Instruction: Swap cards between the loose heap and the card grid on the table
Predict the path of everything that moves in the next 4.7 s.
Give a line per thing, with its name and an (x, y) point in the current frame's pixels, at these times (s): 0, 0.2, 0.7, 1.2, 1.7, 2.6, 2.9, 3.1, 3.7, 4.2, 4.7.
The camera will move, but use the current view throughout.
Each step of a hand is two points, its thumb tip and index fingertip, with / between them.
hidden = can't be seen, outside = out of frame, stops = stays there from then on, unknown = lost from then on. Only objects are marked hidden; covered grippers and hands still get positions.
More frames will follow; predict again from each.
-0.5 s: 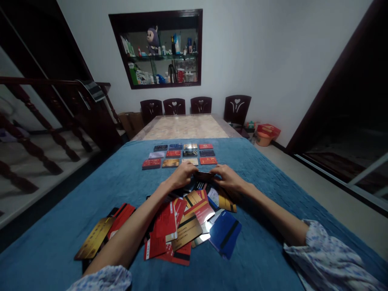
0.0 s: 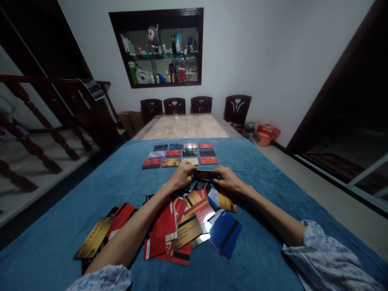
gold card: (205, 174) (205, 172) (207, 169) (209, 173) (203, 173) (203, 172) (203, 172) (202, 172) (201, 170) (187, 167) (175, 164)
left hand: (191, 173)/(197, 173) (192, 173)/(198, 172) (196, 174)/(200, 173) (199, 173)/(203, 171) (194, 173)/(200, 171) (193, 178)/(199, 170) (194, 180)/(199, 169) (194, 179)/(198, 169) (194, 178)/(196, 169) (181, 175)/(184, 167) (170, 172)/(174, 164)
right hand: (213, 179)/(211, 180) (213, 178)/(208, 178) (213, 168)/(209, 168) (209, 170)/(206, 171) (211, 176)/(205, 169) (212, 178)/(207, 166) (211, 177)/(207, 166) (211, 178)/(208, 167) (209, 177)/(207, 167) (196, 175)/(195, 166) (185, 171)/(185, 166)

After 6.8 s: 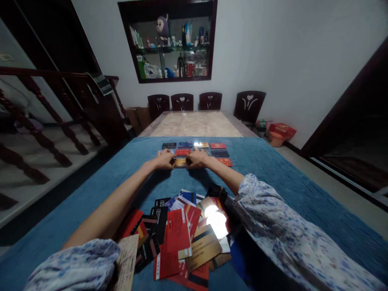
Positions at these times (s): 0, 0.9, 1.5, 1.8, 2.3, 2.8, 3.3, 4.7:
gold card: (247, 210) (247, 210) (247, 210) (247, 210) (247, 210) (247, 210) (246, 202) (229, 183)
left hand: (171, 169)/(176, 162) (174, 168)/(182, 158) (191, 175)/(198, 167) (201, 181)/(208, 175) (222, 190)/(232, 185) (236, 199)/(253, 202) (224, 191)/(237, 188) (210, 180)/(218, 183)
right hand: (188, 169)/(189, 165) (196, 165)/(194, 157) (216, 171)/(214, 166) (228, 178)/(225, 173) (245, 189)/(243, 185) (256, 195)/(251, 190) (245, 195)/(242, 190) (235, 187)/(231, 186)

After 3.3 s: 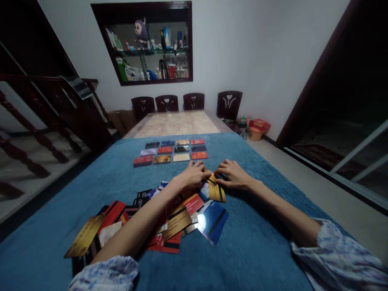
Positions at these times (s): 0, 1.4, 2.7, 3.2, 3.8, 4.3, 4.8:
gold card: (215, 186) (202, 172) (200, 167) (199, 164) (198, 164) (198, 165) (189, 164)
left hand: (200, 180)/(211, 177) (188, 172)/(196, 175) (190, 167)/(195, 166) (188, 168)/(194, 163) (190, 171)/(194, 162) (190, 171)/(193, 163) (183, 171)/(185, 163)
right hand: (216, 180)/(215, 177) (208, 175)/(206, 175) (210, 163)/(206, 162) (210, 167)/(207, 162) (208, 168)/(205, 160) (207, 170)/(204, 160) (198, 169)/(196, 162)

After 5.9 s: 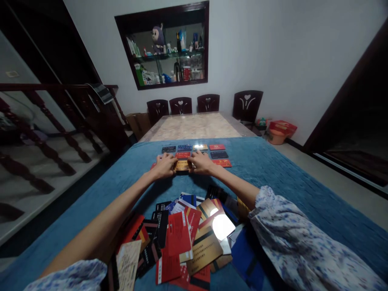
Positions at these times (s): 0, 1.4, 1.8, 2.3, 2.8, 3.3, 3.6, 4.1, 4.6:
black card with white print: (215, 193) (215, 193) (215, 193) (215, 193) (215, 193) (215, 193) (215, 193) (215, 189) (217, 185)
left hand: (173, 172)/(179, 164) (171, 172)/(172, 170) (171, 172)/(175, 168) (174, 168)/(178, 161) (182, 175)/(187, 170) (197, 186)/(199, 186) (201, 189)/(203, 187) (208, 189)/(210, 189) (215, 193)/(212, 190)
right hand: (190, 172)/(189, 167) (187, 171)/(187, 168) (187, 171)/(187, 168) (190, 167)/(186, 162) (206, 177)/(201, 176) (222, 190)/(207, 188) (224, 197)/(208, 190) (226, 194)/(213, 184) (226, 190)/(218, 180)

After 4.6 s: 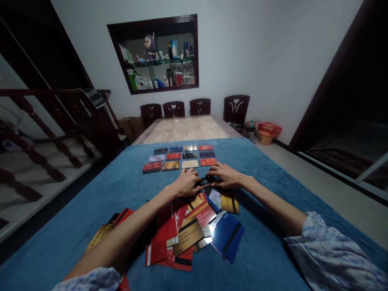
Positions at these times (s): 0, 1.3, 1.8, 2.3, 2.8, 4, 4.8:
black card with white print: (205, 182) (203, 182) (202, 176) (202, 175) (202, 173) (201, 174) (182, 167)
left hand: (202, 189)/(200, 186) (195, 184)/(196, 188) (194, 173)/(197, 177) (192, 173)/(198, 173) (190, 178)/(197, 171) (193, 182)/(196, 170) (174, 174)/(180, 165)
right hand: (212, 186)/(206, 178) (211, 179)/(208, 181) (209, 171)/(206, 174) (210, 172)/(207, 171) (212, 177)/(206, 168) (210, 179)/(204, 169) (191, 174)/(188, 165)

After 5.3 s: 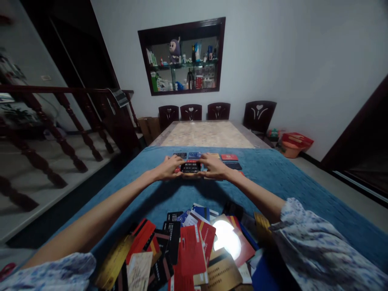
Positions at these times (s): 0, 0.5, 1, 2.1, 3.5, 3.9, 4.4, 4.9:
black card with white print: (191, 167) (182, 159) (181, 155) stops
left hand: (181, 173)/(188, 165) (174, 165)/(179, 159) (174, 159)/(178, 154) (174, 159)/(177, 157) unknown
right hand: (197, 174)/(196, 165) (188, 166)/(188, 159) (186, 160)/(187, 155) (186, 158)/(186, 156) (185, 157)/(183, 152) (186, 160)/(185, 157) (187, 174)/(187, 170) (184, 196)/(180, 191)

